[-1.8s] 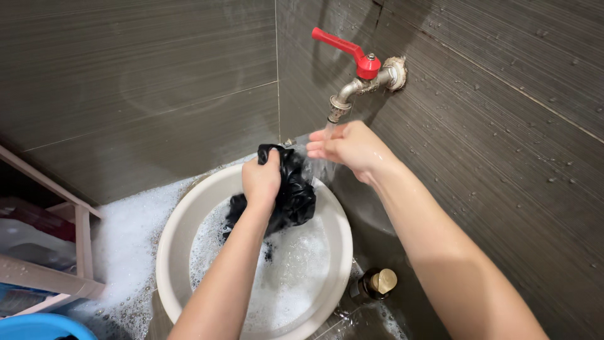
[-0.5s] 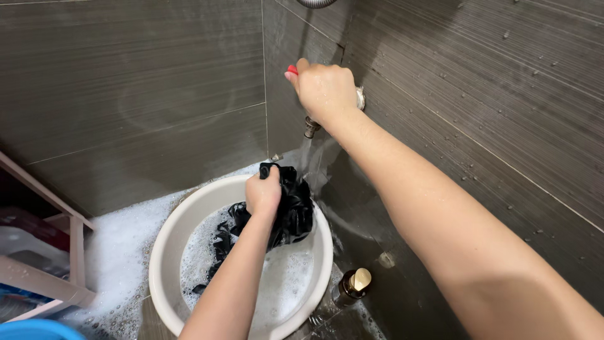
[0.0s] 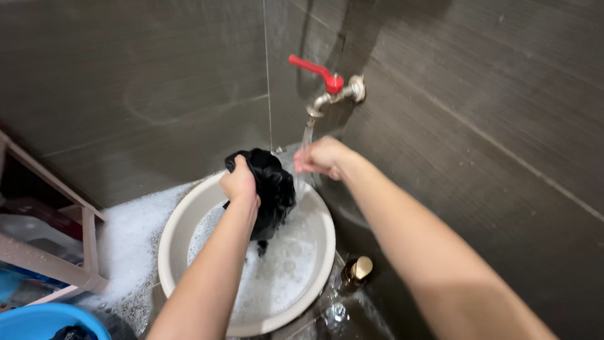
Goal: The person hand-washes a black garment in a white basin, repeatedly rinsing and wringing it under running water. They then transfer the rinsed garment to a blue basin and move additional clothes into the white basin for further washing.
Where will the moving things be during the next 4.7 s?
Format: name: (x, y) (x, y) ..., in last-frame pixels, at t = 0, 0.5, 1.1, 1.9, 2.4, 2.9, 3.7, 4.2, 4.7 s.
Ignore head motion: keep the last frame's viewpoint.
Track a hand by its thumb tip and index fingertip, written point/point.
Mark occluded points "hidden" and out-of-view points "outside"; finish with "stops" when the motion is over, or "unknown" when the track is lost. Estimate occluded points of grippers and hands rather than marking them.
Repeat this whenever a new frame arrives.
large black garment: (268, 189) (271, 189) (280, 190) (282, 194) (272, 200) (293, 211) (259, 199) (287, 203) (294, 216)
left hand: (241, 155)/(247, 165) (234, 156)/(245, 164) (247, 150)/(253, 158) (257, 149)/(261, 161) (262, 153)/(259, 163) (310, 174)/(292, 174) (229, 150)/(232, 164) (284, 164)/(278, 173) (308, 180)/(294, 180)
right hand: (304, 162)/(297, 159) (284, 153)/(281, 155) (298, 138)/(290, 140) (299, 149)/(294, 147) (297, 142)/(291, 139) (301, 142)/(295, 142) (299, 144)/(292, 143) stops

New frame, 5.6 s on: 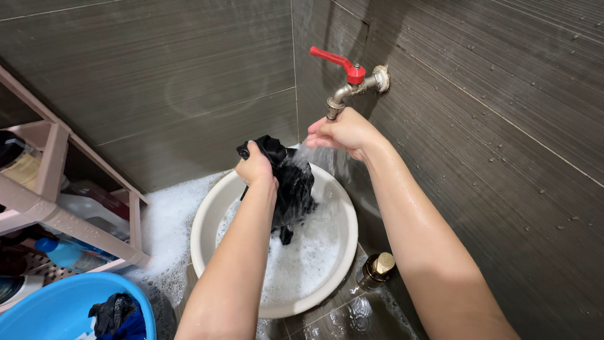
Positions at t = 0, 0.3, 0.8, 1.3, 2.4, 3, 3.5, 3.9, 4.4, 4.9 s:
large black garment: (288, 182) (291, 175) (259, 170) (273, 196) (319, 188) (324, 203) (304, 192) (276, 184) (273, 186) (313, 187)
left hand: (250, 140)/(260, 150) (253, 135)/(263, 143) (191, 144)/(229, 135) (257, 162)/(275, 173) (302, 151)/(299, 169) (328, 177)/(313, 178) (295, 156)/(288, 165) (251, 145)/(252, 156) (241, 150)/(245, 162) (293, 150)/(293, 163)
right hand: (319, 129)/(313, 130) (315, 133)/(311, 131) (296, 145)/(276, 158) (271, 178)/(266, 180) (320, 138)/(314, 140) (320, 140)/(313, 138) stops

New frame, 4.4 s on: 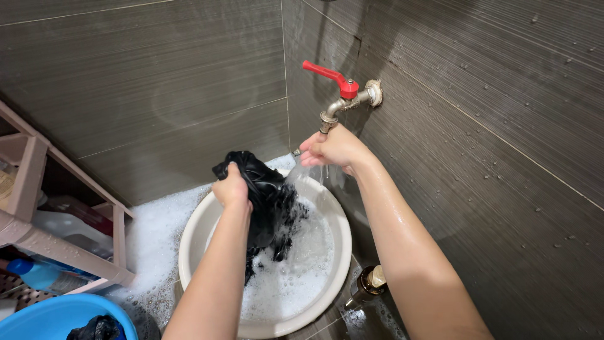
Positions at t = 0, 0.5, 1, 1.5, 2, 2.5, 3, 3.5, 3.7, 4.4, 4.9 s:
large black garment: (265, 198) (306, 199) (290, 189) (262, 170) (264, 175) (266, 182) (298, 199) (317, 198) (312, 192) (276, 184) (269, 196)
left hand: (232, 162)/(236, 174) (285, 161)/(285, 174) (267, 150)/(267, 163) (222, 138)/(236, 140) (226, 148)/(265, 160) (232, 162)/(261, 161) (278, 187)/(275, 187) (301, 180)/(295, 175) (293, 178)/(288, 173) (246, 176)/(262, 174) (244, 163)/(266, 164)
right hand: (313, 151)/(306, 148) (312, 151)/(305, 147) (312, 151)/(304, 148) (304, 155)/(278, 178) (290, 154)/(268, 162) (295, 155)/(291, 164) (312, 159)/(307, 158) (314, 155)/(306, 154) (317, 155)/(306, 154) (309, 155)/(313, 160) (294, 164)/(285, 169)

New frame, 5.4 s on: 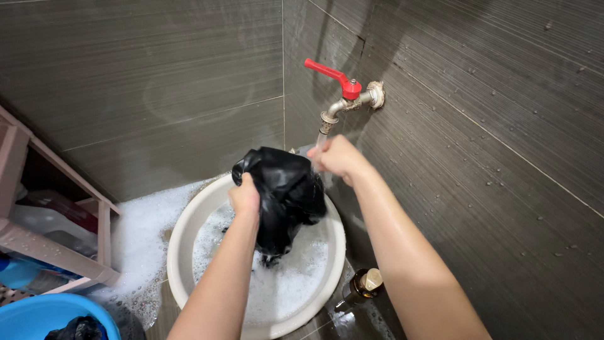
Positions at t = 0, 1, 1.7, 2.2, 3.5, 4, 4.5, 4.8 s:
large black garment: (283, 196) (272, 169) (278, 181) (306, 205) (263, 167) (262, 178) (293, 199) (306, 204)
left hand: (246, 172)/(254, 184) (240, 160)/(255, 149) (245, 159)/(266, 157) (298, 173)/(294, 176) (222, 160)/(242, 152) (243, 168)/(255, 156) (278, 177)/(270, 172) (307, 184)/(293, 171)
right hand: (314, 158)/(308, 157) (299, 169)/(296, 164) (305, 186)/(300, 177) (312, 162)/(306, 158) (283, 188)/(288, 163) (298, 196)/(285, 160) (311, 165)/(305, 161) (308, 170)/(302, 168)

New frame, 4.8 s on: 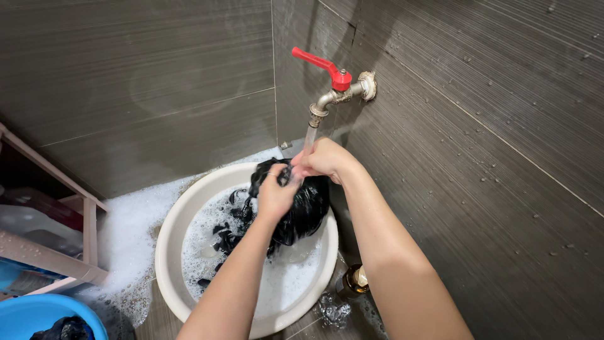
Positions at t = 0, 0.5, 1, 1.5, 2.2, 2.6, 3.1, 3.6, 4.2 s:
large black garment: (299, 200) (304, 206) (283, 210) (251, 198) (279, 217) (215, 237) outside outside outside
small black garment: (234, 231) (234, 231) (234, 231) (234, 231) (234, 231) (234, 231) (234, 231) (217, 248) (237, 257)
left hand: (301, 180)/(286, 167) (312, 198)/(308, 176) (282, 195)/(274, 176) (225, 179)/(217, 175) (252, 185)/(269, 189) (210, 203)/(223, 210) (66, 314)/(53, 309) (206, 285)/(205, 252) (248, 314)/(250, 309)
right hand: (301, 166)/(295, 164) (293, 156)/(289, 158) (299, 156)/(294, 157) (298, 147)/(292, 149) (313, 198)/(293, 192) (231, 219)/(231, 208) (249, 273)/(244, 236) (275, 279)/(276, 266) (290, 253)/(290, 244)

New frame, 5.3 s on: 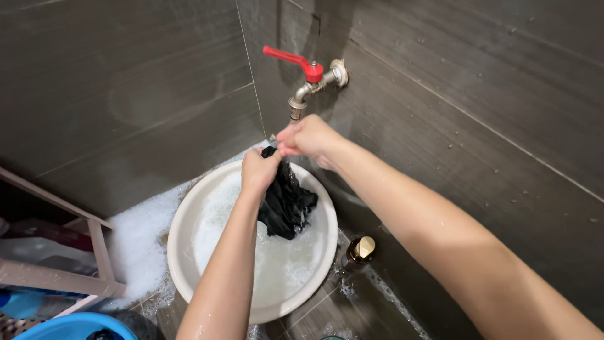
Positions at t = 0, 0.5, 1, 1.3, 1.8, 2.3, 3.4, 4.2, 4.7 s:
small black garment: (284, 198) (277, 202) (275, 184) (289, 187) (290, 184) (289, 201) (255, 209) (233, 191) (263, 201)
left hand: (281, 152)/(272, 164) (279, 158)/(279, 144) (266, 153)/(268, 149) (292, 174)/(278, 163) (297, 201)/(305, 207) (308, 157)/(303, 151) (292, 161)/(294, 161) (226, 145)/(222, 142) (274, 162)/(279, 168)
right hand: (285, 144)/(279, 139) (281, 115)/(285, 139) (294, 146)/(293, 160) (304, 131)/(296, 136) (312, 146)/(312, 124) (305, 178)/(314, 176) (294, 174)/(289, 149) (279, 207)/(284, 210) (290, 150)/(292, 148)

